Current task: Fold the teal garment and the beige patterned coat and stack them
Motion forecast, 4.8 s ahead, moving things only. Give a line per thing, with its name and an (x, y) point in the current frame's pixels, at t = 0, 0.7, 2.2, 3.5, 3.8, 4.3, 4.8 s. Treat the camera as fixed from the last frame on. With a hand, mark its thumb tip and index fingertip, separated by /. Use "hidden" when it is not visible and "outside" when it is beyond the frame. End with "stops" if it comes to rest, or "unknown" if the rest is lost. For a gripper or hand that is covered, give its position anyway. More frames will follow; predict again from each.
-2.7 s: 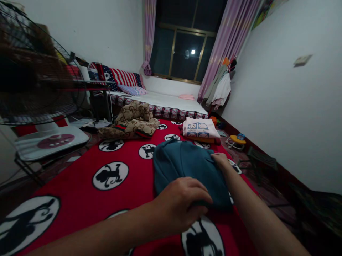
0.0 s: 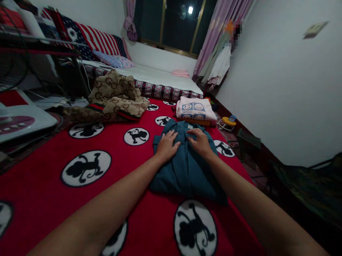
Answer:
left hand: (179, 142)/(179, 133) (160, 183)/(171, 180) (182, 163)/(177, 166) (192, 183)/(190, 185) (200, 193)/(200, 198) (212, 204)/(217, 207) (189, 178)/(191, 174)
right hand: (189, 136)/(186, 133) (213, 191)/(201, 183) (194, 141)/(189, 128) (211, 142)/(213, 139) (213, 144)/(214, 142) (207, 135)/(207, 135) (205, 157)/(203, 155)

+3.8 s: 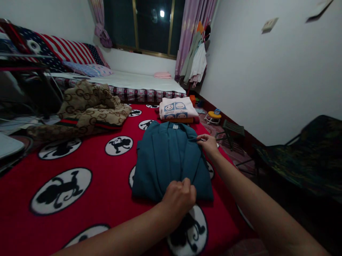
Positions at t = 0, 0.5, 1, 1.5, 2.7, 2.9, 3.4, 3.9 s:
left hand: (188, 190)/(188, 194) (197, 198)/(202, 200) (174, 178)/(176, 173) (167, 192)/(171, 192) (169, 153)/(169, 145) (163, 148)/(158, 137) (148, 154)/(140, 145) (150, 154)/(144, 146)
right hand: (196, 140)/(197, 138) (190, 132)/(190, 132) (187, 154)/(184, 152) (176, 190)/(173, 189) (187, 145)/(190, 136) (181, 145)/(184, 135) (191, 149)/(199, 138) (193, 152)/(195, 148)

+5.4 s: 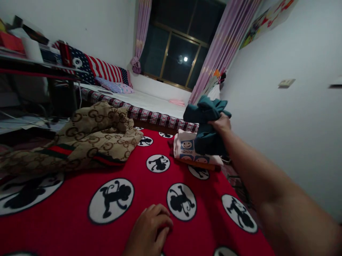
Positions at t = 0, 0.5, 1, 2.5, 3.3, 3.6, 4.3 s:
teal garment: (208, 124) (199, 142) hidden (195, 145) (194, 146) (195, 145) (197, 150)
right hand: (211, 118)/(217, 112) (204, 134)/(205, 136) unknown

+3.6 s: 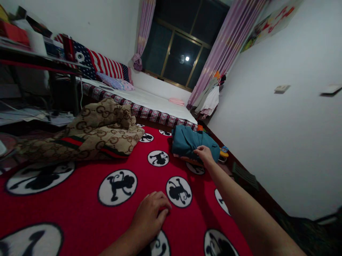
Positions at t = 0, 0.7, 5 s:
beige patterned coat: (95, 132) (95, 132) (146, 230)
left hand: (165, 211)/(172, 213) (165, 211)/(171, 212) (62, 151)/(62, 144)
right hand: (194, 151)/(196, 149) (171, 176)/(169, 168) (224, 181)/(228, 171)

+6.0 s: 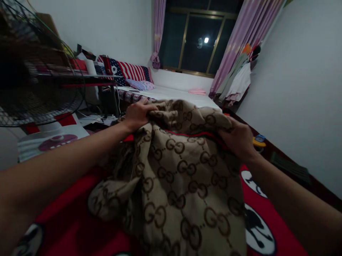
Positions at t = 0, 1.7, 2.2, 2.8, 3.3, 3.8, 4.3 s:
beige patterned coat: (184, 174) (167, 176) (165, 196) (161, 181) (163, 179) (165, 174) (168, 175)
right hand: (217, 130)/(218, 119) outside/(252, 255) (242, 180)/(237, 174) (215, 152)/(215, 151) (229, 149)/(228, 151) (186, 127)/(189, 126) (178, 142)/(175, 133)

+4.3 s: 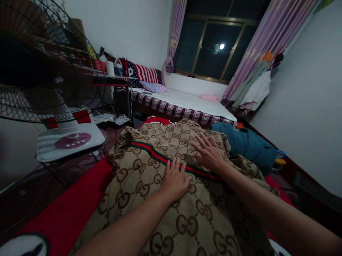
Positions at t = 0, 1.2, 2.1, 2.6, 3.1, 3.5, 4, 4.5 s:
beige patterned coat: (176, 185) (176, 185) (178, 186) (176, 189) (188, 195) (185, 195) (185, 200) (189, 196)
left hand: (191, 177)/(186, 163) (178, 156)/(172, 147) (128, 134)/(126, 129) (141, 103)/(134, 109) (200, 198)/(205, 192) (140, 188)/(142, 163) (78, 246)/(103, 197) outside/(115, 251)
right hand: (196, 155)/(192, 144) (196, 174)/(197, 164) (184, 167)/(186, 158) (184, 167)/(187, 158) unknown

